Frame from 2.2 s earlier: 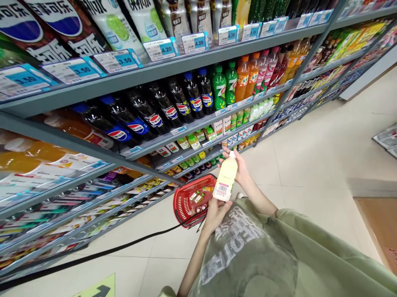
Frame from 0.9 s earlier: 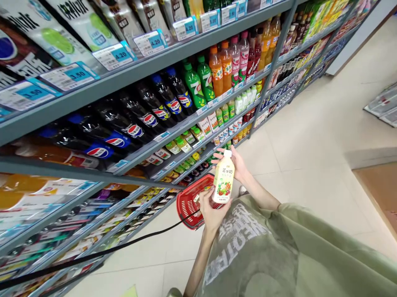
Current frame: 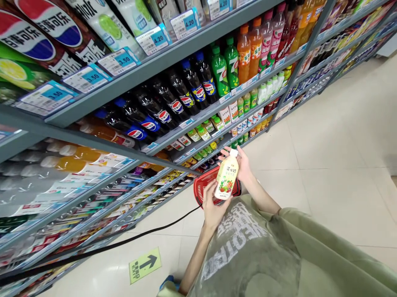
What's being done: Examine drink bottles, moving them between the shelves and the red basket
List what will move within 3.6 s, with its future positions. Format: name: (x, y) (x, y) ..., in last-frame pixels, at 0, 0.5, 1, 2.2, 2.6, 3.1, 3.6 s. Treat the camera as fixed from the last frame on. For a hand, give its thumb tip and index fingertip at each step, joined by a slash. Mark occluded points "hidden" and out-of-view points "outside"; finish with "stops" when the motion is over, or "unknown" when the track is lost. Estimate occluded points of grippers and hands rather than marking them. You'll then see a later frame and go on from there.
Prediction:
pale yellow drink bottle with white cap: (227, 175) (241, 165) (229, 176) (221, 187) (219, 181) (215, 171) (191, 181)
left hand: (230, 195)/(217, 182) (243, 185)/(231, 172) (231, 196)/(219, 183) (231, 211)/(213, 193) (230, 205)/(211, 188) (211, 191)/(211, 177) (203, 192)/(186, 187)
right hand: (236, 146)/(227, 146) (246, 136)/(237, 137) (237, 147)/(228, 148) (224, 160)/(218, 158) (219, 154)/(212, 154) (209, 146)/(206, 150) (181, 160)/(182, 160)

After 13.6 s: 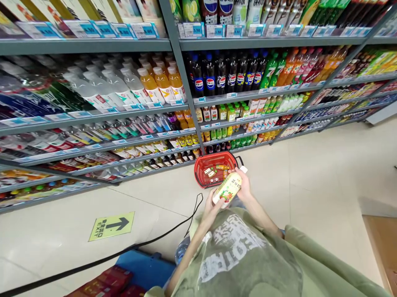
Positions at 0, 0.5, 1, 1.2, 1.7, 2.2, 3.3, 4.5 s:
pale yellow drink bottle with white cap: (228, 188) (232, 192) (237, 198) (237, 197) (235, 198) (236, 200) (236, 200) (238, 197)
left hand: (224, 197)/(221, 188) (237, 214)/(227, 187) (242, 221)/(231, 190) (241, 220)/(231, 190) (239, 220)/(229, 190) (239, 220)/(229, 190) (236, 224)/(229, 191) (236, 218)/(231, 192)
right hand: (235, 168)/(234, 171) (234, 171)/(233, 173) (238, 176)/(237, 177) (238, 176)/(238, 173) (236, 177)/(236, 180) (233, 180)/(234, 181) (236, 178)/(231, 177) (242, 176)/(244, 179)

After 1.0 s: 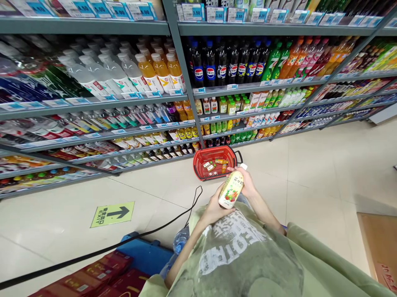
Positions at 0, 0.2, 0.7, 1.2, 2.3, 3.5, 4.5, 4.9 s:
right hand: (234, 167)/(233, 169) (234, 167)/(234, 164) (232, 168)/(232, 171) (229, 170)/(230, 172) (232, 169)/(228, 168) (238, 168)/(241, 171) (232, 170)/(234, 171) (234, 171)/(233, 169)

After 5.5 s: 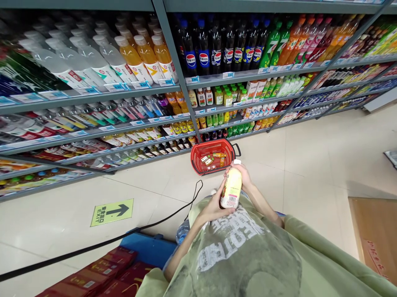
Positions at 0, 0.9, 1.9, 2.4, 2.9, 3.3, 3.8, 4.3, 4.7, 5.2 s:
pale yellow drink bottle with white cap: (232, 186) (228, 184) (227, 180) (229, 184) (232, 185) (232, 186) (230, 186) stops
left hand: (236, 210)/(226, 177) (225, 207)/(225, 176) (227, 196)/(222, 179) (225, 196)/(222, 177) (233, 205)/(227, 179) (231, 206)/(226, 178) (231, 206)/(226, 178) (230, 204)/(224, 177) (228, 203)/(222, 177) (227, 206)/(223, 180)
right hand: (231, 164)/(232, 167) (234, 162)/(231, 163) (232, 161)/(233, 163) (234, 163)/(235, 164) (239, 166)/(241, 167) (236, 166)/(238, 166) (235, 167)/(237, 166) (233, 165)/(235, 165) (231, 162)/(233, 163) (233, 166)/(235, 167)

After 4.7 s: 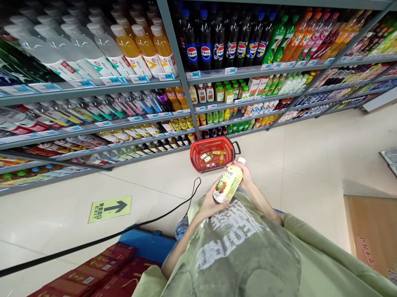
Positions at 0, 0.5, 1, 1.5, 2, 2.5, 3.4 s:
pale yellow drink bottle with white cap: (228, 182) (230, 185) (230, 187) (226, 184) (224, 184) (218, 182) (225, 187)
right hand: (234, 161)/(235, 162) (235, 165)/(238, 166) (232, 166)/(235, 166) (228, 162)/(231, 163) (229, 163)/(230, 162) (226, 177)/(223, 160) (223, 164)/(227, 167)

